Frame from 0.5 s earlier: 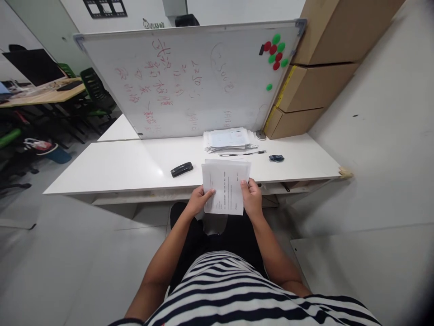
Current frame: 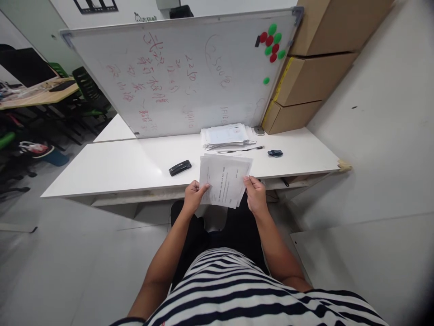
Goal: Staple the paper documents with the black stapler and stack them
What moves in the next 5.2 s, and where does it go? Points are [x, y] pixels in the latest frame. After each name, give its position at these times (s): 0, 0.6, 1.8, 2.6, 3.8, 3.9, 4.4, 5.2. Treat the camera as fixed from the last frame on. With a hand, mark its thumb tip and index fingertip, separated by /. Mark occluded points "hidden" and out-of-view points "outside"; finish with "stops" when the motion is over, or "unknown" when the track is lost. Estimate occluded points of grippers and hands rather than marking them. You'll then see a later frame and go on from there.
paper set with blue stamped form: [224, 181] [221, 179] [254, 185] [208, 157] [243, 213] [235, 206] [221, 181] [201, 180]
left hand: [208, 185]/[199, 191] [205, 183]/[204, 192] [239, 175]/[240, 175] [202, 158]/[202, 153] [222, 202]/[226, 192] [214, 192]/[215, 177] [185, 173]/[183, 168] [186, 170]/[183, 171]
right hand: [245, 178]/[241, 183] [241, 177]/[239, 178] [272, 185]/[267, 184] [219, 159]/[216, 156] [238, 218]/[236, 222] [240, 217]/[239, 220] [236, 183]/[234, 184] [211, 181]/[210, 182]

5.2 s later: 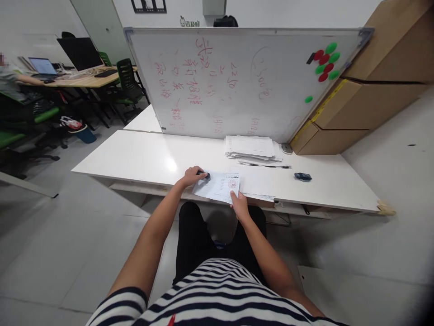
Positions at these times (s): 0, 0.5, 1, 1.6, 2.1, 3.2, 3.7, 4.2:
paper set with blue stamped form: [218, 187] [218, 188] [217, 187] [257, 202] [261, 203] [248, 182] stops
left hand: [206, 174]/[203, 174] [210, 165]/[205, 163] [210, 161]/[206, 161] [211, 162]/[204, 159] [209, 162]/[203, 161] [202, 162]/[199, 163] stops
right hand: [231, 191]/[228, 191] [230, 193]/[227, 195] [230, 192]/[228, 194] [282, 210]/[276, 209] [282, 212]/[276, 211] [258, 168]/[256, 157] [253, 155]/[250, 152] [253, 153]/[252, 154]

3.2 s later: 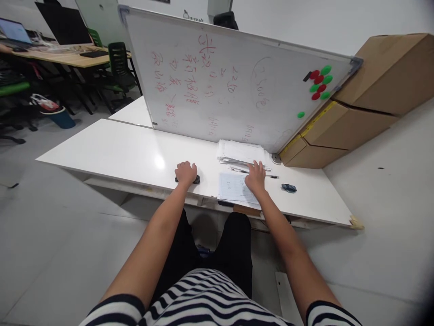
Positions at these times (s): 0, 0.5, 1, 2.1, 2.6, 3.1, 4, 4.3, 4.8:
white printed paper set: hidden hidden [238, 158] [239, 150] [236, 155] [256, 174] [254, 219] [275, 217] [315, 248]
single white paper sheet: hidden hidden hidden hidden hidden [247, 170] [240, 212] [233, 157] [242, 146]
left hand: [193, 164]/[190, 165] [196, 165]/[192, 166] [196, 165]/[192, 166] [196, 164]/[193, 166] [196, 164]/[192, 166] [203, 162]/[201, 157] [236, 199]/[223, 207] [227, 151]/[223, 160] [254, 154]/[250, 150]
right hand: [248, 176]/[247, 164] [245, 161]/[242, 158] [245, 160]/[244, 161] [246, 160]/[247, 150] [244, 162]/[243, 159] [262, 183]/[260, 183] [264, 226]/[257, 219] [285, 232]/[280, 228] [322, 264]/[318, 261]

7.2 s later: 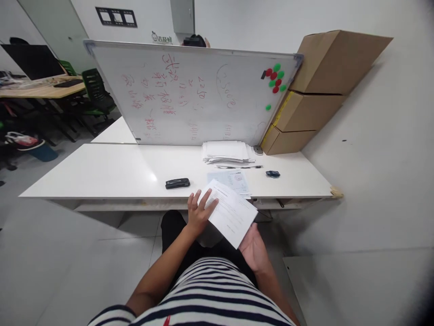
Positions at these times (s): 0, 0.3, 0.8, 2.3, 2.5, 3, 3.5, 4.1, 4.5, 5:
black stapler: [178, 183] [178, 183] [184, 184] [185, 188] [187, 189] [187, 188] [187, 190] [189, 181] stops
white printed paper set: [229, 212] [234, 215] [226, 206] [211, 202] [211, 204] [209, 204] [219, 202] [238, 200] [237, 197] [225, 182]
left hand: [214, 206]/[218, 200] [204, 204]/[208, 195] [189, 189]/[185, 183] [185, 175]/[188, 174] [195, 171]/[190, 170] [198, 174]/[191, 170] [190, 188]/[188, 185] [191, 184]/[186, 178] stops
right hand: [253, 223]/[237, 215] [250, 222]/[249, 219] [242, 207]/[240, 205] [226, 197]/[224, 196] [226, 199]/[225, 197] [222, 205]/[221, 202] [238, 207]/[235, 207] [256, 208]/[255, 207] [256, 204]/[255, 203] [236, 174]/[241, 167]

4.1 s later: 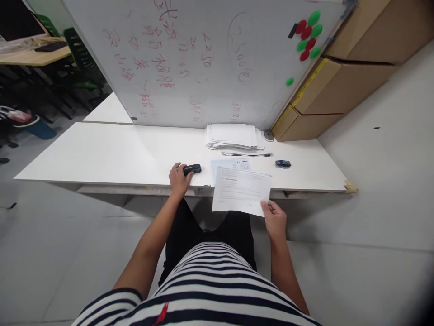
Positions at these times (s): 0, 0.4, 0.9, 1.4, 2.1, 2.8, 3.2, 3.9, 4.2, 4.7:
white printed paper set: [241, 191] [240, 188] [228, 171] [227, 176] stops
paper set with pale blue red-sealed cover: hidden hidden hidden hidden [228, 133] [225, 138] [225, 138] [224, 138] [231, 127] [244, 147]
left hand: [191, 172]/[186, 166] [191, 172]/[186, 166] [191, 172]/[186, 166] [191, 172]/[186, 167] [191, 171]/[186, 166] [191, 171]/[186, 166] [191, 171]/[185, 166] [191, 171]/[186, 166] [191, 171]/[186, 166] [209, 174]/[202, 160]
right hand: [262, 203]/[260, 201] [262, 199]/[261, 197] [242, 164]/[248, 155] [225, 146]/[228, 139] [232, 138]/[241, 142] [230, 140]/[238, 144] [230, 141]/[238, 144] [230, 142]/[234, 145] [236, 130]/[241, 135] [274, 159]/[273, 145]

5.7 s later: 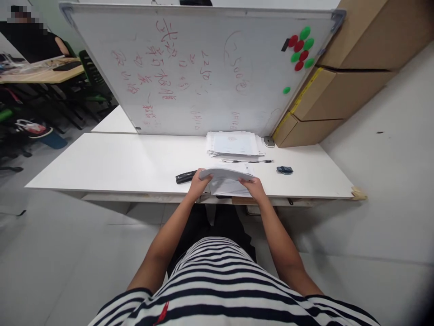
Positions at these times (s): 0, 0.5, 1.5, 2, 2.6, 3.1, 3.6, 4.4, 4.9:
black stapler: [186, 177] [186, 177] [189, 176] [190, 175] [190, 178] [188, 180] [191, 179] [187, 165] [188, 163]
paper set with pale blue red-sealed cover: [227, 175] [225, 173] [224, 176] [229, 183] [217, 185] [216, 190] [212, 193] [241, 176] [227, 179]
left hand: [212, 175]/[209, 174] [203, 169]/[201, 166] [196, 166]/[197, 166] [195, 179]/[191, 170] [191, 184]/[191, 178] [203, 167]/[200, 161] [184, 159]/[187, 156] [191, 161]/[187, 164] [191, 160]/[186, 161]
right hand: [238, 179]/[239, 179] [239, 176]/[239, 175] [238, 182]/[238, 180] [244, 185]/[244, 182] [231, 185]/[230, 183] [229, 192]/[229, 190] [226, 201]/[226, 194] [257, 183]/[257, 183] [243, 183]/[247, 179]

